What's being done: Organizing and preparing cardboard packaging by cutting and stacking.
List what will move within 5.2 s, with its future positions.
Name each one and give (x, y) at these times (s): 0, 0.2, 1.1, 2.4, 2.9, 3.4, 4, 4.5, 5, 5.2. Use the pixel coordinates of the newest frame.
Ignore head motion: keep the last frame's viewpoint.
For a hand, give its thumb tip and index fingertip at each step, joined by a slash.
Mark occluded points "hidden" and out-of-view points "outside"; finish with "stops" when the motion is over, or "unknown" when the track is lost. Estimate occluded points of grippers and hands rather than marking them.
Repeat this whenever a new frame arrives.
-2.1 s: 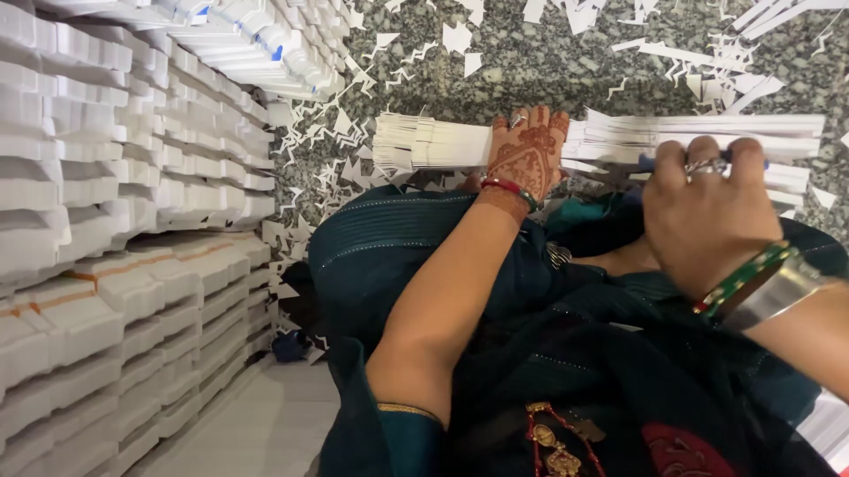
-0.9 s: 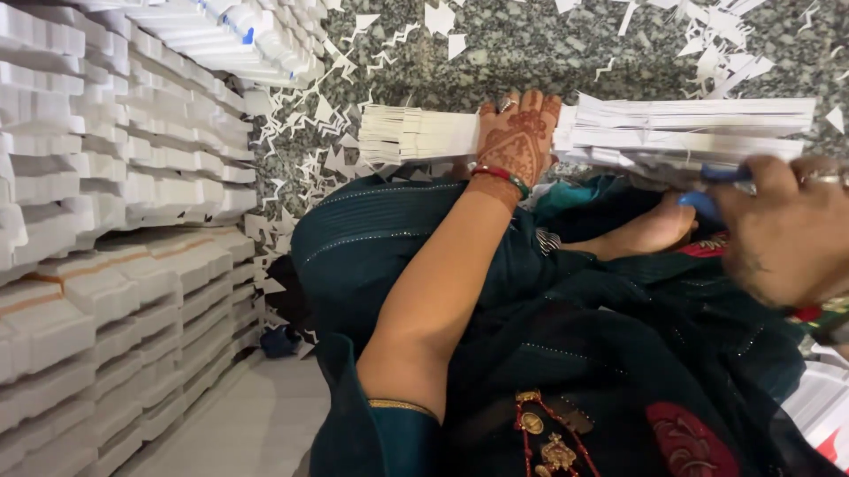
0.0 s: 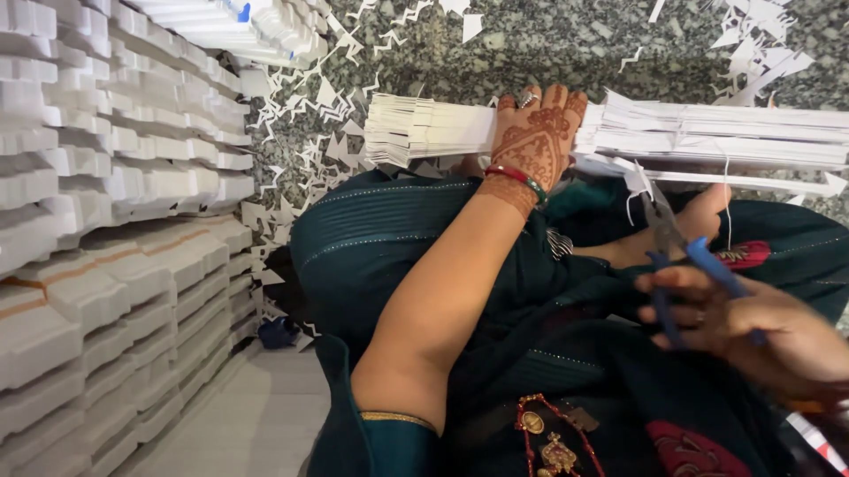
blue-handled pliers: (674, 252) (644, 299) (676, 252) (636, 272) (632, 301) (632, 301) (632, 301) (643, 290) (833, 189) (711, 174)
left hand: (567, 152)/(578, 93) (569, 149)/(579, 90) (568, 155)/(575, 85) (573, 153)/(580, 83) (571, 154)/(578, 83) (572, 153)/(579, 82) (572, 153)/(578, 82) (574, 152)/(576, 78) (582, 162)/(578, 82) (581, 160)/(580, 83)
right hand: (704, 329)/(656, 285) (674, 349)/(633, 294) (686, 320)/(647, 269) (671, 317)/(639, 290) (655, 290)/(662, 270) (629, 184)/(649, 196) (626, 226)/(642, 174) (658, 334)/(670, 296) (787, 256)/(808, 213) (740, 235)/(729, 179)

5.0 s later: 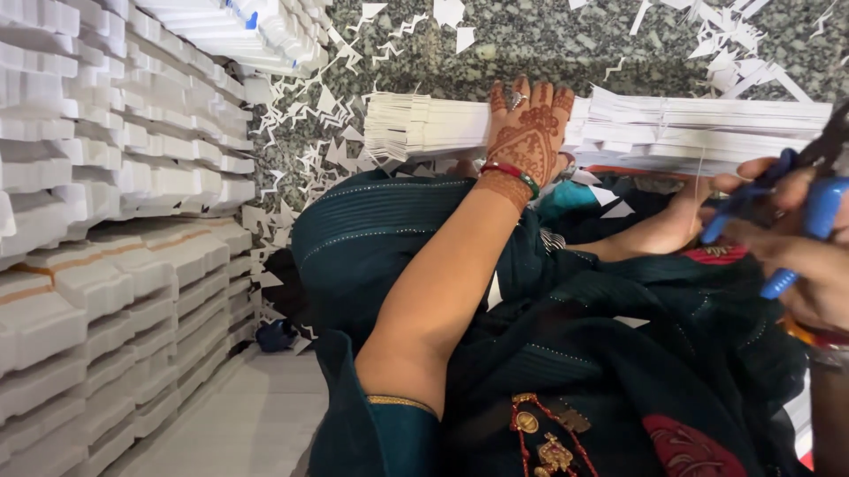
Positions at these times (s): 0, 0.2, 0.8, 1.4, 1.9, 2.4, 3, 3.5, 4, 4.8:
blue-handled pliers: (800, 179) (690, 169) (653, 151) (635, 333) (728, 157) (702, 159) outside outside (746, 130) (662, 176)
left hand: (569, 162)/(564, 86) (568, 160)/(566, 87) (570, 160)/(568, 88) (577, 158)/(576, 91) (560, 149)/(568, 89) (567, 158)/(567, 88) (559, 151)/(566, 99) (570, 159)/(547, 81) (565, 157)/(548, 82) (561, 152)/(561, 85)
right hand: (764, 246)/(782, 204) (721, 229)/(709, 175) (675, 209)/(691, 170) (688, 388)/(629, 363) (780, 211)/(760, 141) (734, 194)/(750, 180) (773, 201)/(737, 178) (794, 218)/(796, 208) (813, 182)/(784, 126) (705, 227)/(683, 217)

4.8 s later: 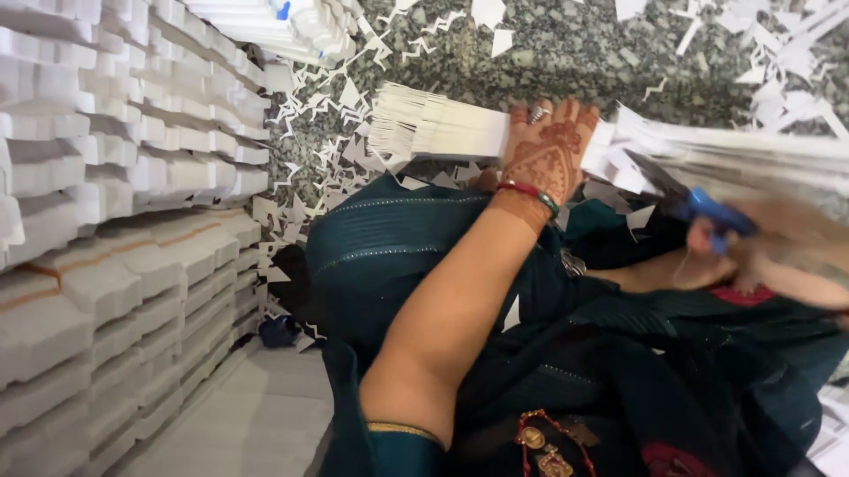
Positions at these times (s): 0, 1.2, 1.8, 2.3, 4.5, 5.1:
bundle of white die-cut cardboard sheets: (610, 146) (605, 154) (611, 144) (612, 151) (626, 163) (630, 164)
blue-handled pliers: (687, 201) (685, 132) (735, 193) (843, 180) (733, 158) (831, 199)
left hand: (585, 169)/(592, 102) (583, 177)/(583, 111) (586, 170)/(596, 109) (591, 173)/(600, 106) (597, 183)/(617, 127) (604, 189)/(618, 122)
right hand: (725, 255)/(703, 243) (733, 167)/(758, 152) (780, 253)/(766, 230) (804, 209)/(813, 156) (812, 175)/(801, 154) (831, 273)/(810, 204)

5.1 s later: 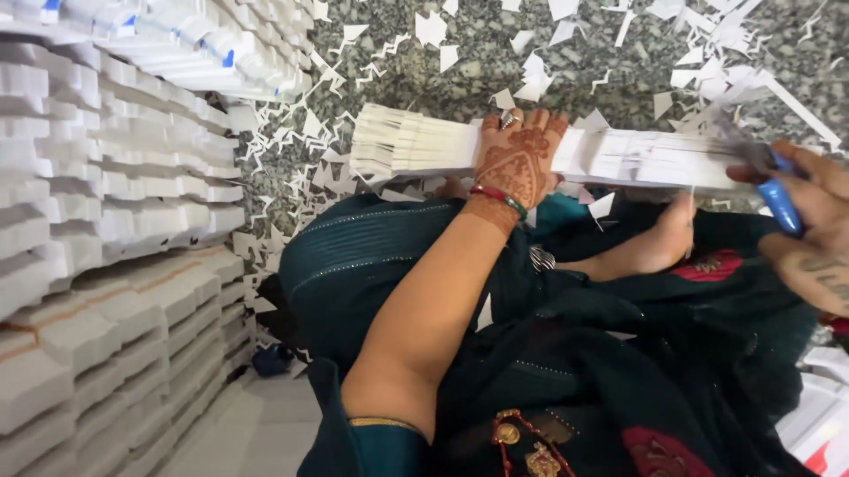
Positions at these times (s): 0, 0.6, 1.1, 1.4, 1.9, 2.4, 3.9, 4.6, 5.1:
bundle of white die-cut cardboard sheets: (577, 152) (575, 152) (579, 150) (574, 156) (583, 156) (583, 156) (583, 133) (580, 121) (589, 131)
blue-handled pliers: (763, 166) (684, 162) (676, 163) (682, 164) (698, 193) (660, 232) (658, 278) (671, 312) (671, 312)
left hand: (557, 179)/(560, 113) (557, 180)/(559, 115) (555, 177)/(561, 115) (556, 170)/(570, 122) (558, 179)/(570, 121) (558, 182)/(564, 124) (540, 157)/(532, 95) (549, 166)/(530, 73) (588, 128)/(577, 102)
right hand: (772, 238)/(745, 173) (723, 208)/(736, 166) (709, 192)/(728, 171) (731, 217)/(715, 185) (748, 244)/(723, 232) (693, 291)/(658, 262) (684, 308)/(658, 300) (619, 153)/(643, 100) (623, 162)/(642, 107)

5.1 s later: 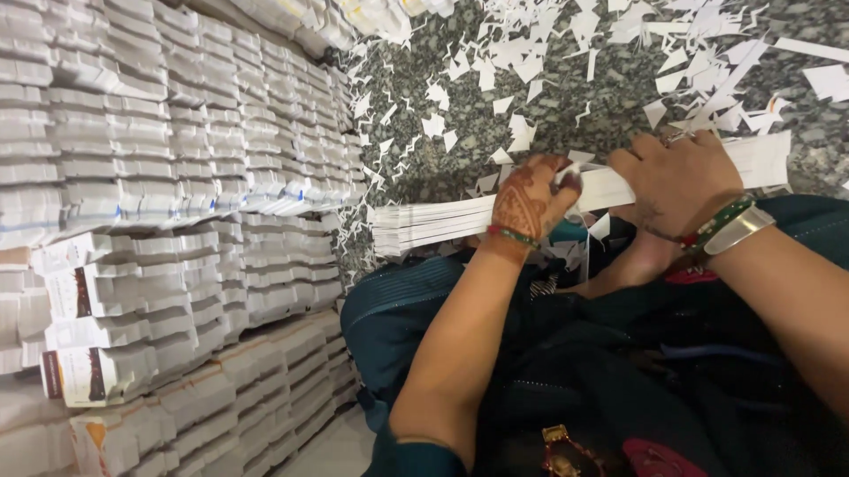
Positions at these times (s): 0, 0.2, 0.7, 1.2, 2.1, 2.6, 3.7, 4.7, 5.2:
bundle of white die-cut cardboard sheets: (581, 193) (582, 201) (574, 205) (570, 208) (580, 202) (574, 198) stops
left hand: (578, 192)/(569, 169) (580, 188)/(569, 165) (562, 174)/(560, 170) (533, 155)/(538, 150) (588, 237)/(574, 194) (586, 248)/(581, 209) (597, 270)/(592, 215) (607, 247)/(565, 173) (595, 289)/(596, 252)

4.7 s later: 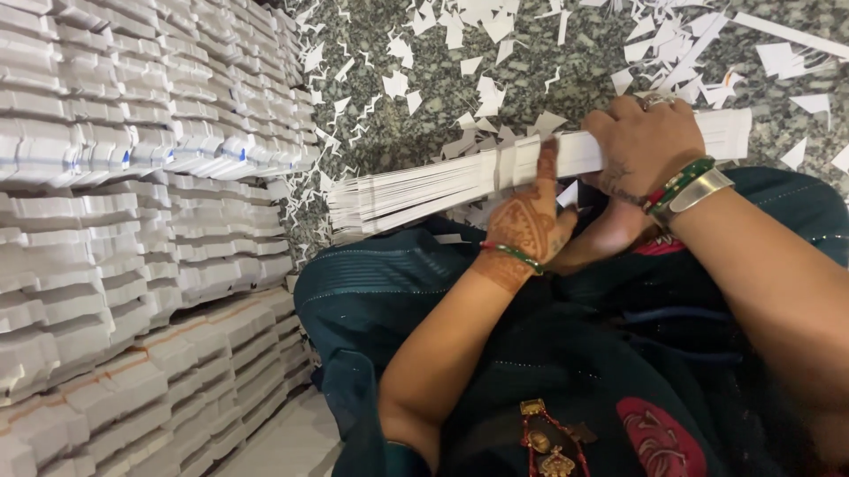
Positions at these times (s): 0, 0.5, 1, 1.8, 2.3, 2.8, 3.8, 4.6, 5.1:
bundle of white die-cut cardboard sheets: (537, 162) (542, 162) (549, 162) (552, 166) (551, 170) (553, 169) (554, 171) (552, 172) (549, 160)
left hand: (574, 212)/(536, 134) (561, 254)/(564, 216) (559, 182)/(560, 126) (560, 183)/(552, 136) (558, 161)/(551, 139) (548, 106)/(525, 76) (555, 171)/(547, 142) (512, 113)/(457, 91) (466, 196)/(460, 154)
right hand: (590, 179)/(596, 131) (589, 180)/(601, 133) (594, 180)/(600, 131) (599, 178)/(594, 133) (603, 185)/(596, 137) stops

